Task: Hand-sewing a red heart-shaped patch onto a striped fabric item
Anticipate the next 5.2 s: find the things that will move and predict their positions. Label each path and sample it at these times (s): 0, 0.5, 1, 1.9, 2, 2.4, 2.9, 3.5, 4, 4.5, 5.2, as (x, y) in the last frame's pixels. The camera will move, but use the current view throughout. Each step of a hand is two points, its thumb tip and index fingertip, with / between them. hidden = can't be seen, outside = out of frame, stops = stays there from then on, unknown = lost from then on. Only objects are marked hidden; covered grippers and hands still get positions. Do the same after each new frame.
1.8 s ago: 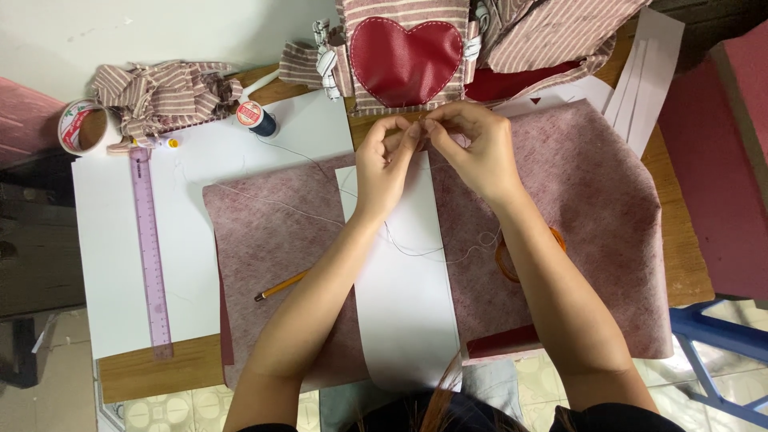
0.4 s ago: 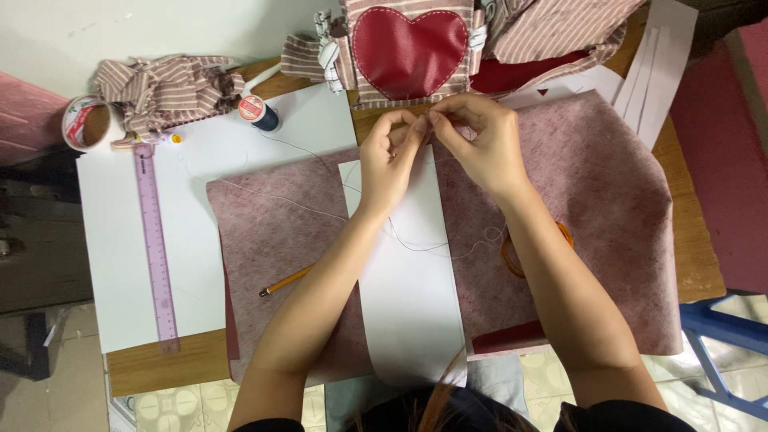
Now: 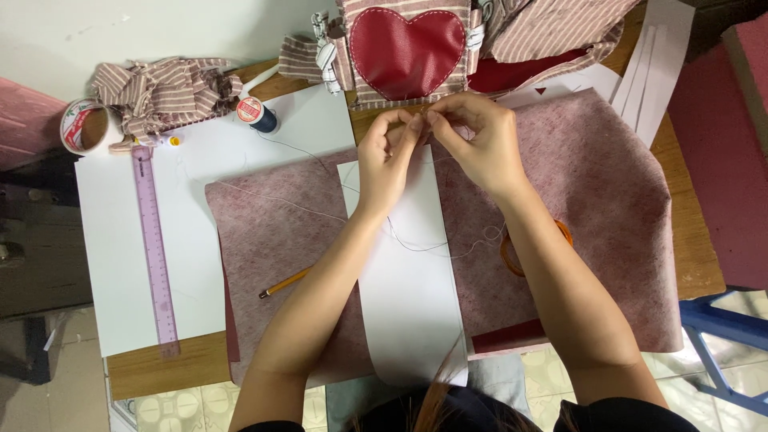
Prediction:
right hand: (429, 115)/(429, 109) (430, 114)/(430, 108) (433, 116)/(431, 111) (436, 109)/(433, 101) (438, 105)/(433, 97) (447, 103)/(439, 96) (434, 118)/(436, 116) stops

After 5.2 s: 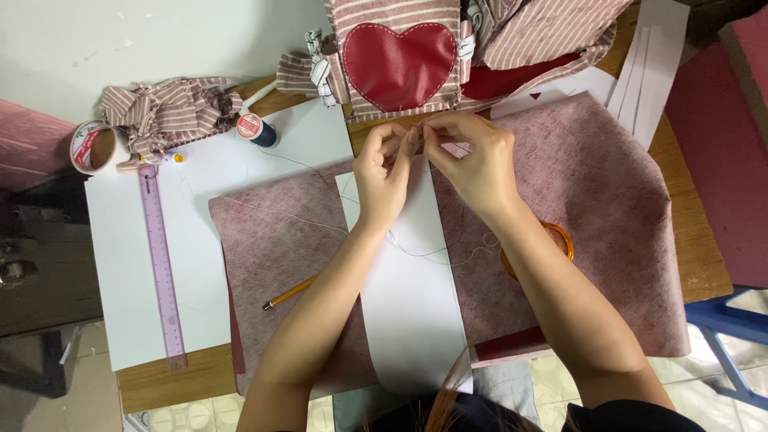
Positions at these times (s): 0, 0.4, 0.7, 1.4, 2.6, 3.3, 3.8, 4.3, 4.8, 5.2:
right hand: (423, 129)/(425, 125) (424, 130)/(426, 126) (424, 129)/(425, 126) (424, 130)/(425, 124) (439, 117)/(433, 120) (427, 127)/(423, 128) (425, 140)/(423, 133) (429, 140)/(426, 132) (435, 138)/(432, 128) (435, 135)/(430, 124)

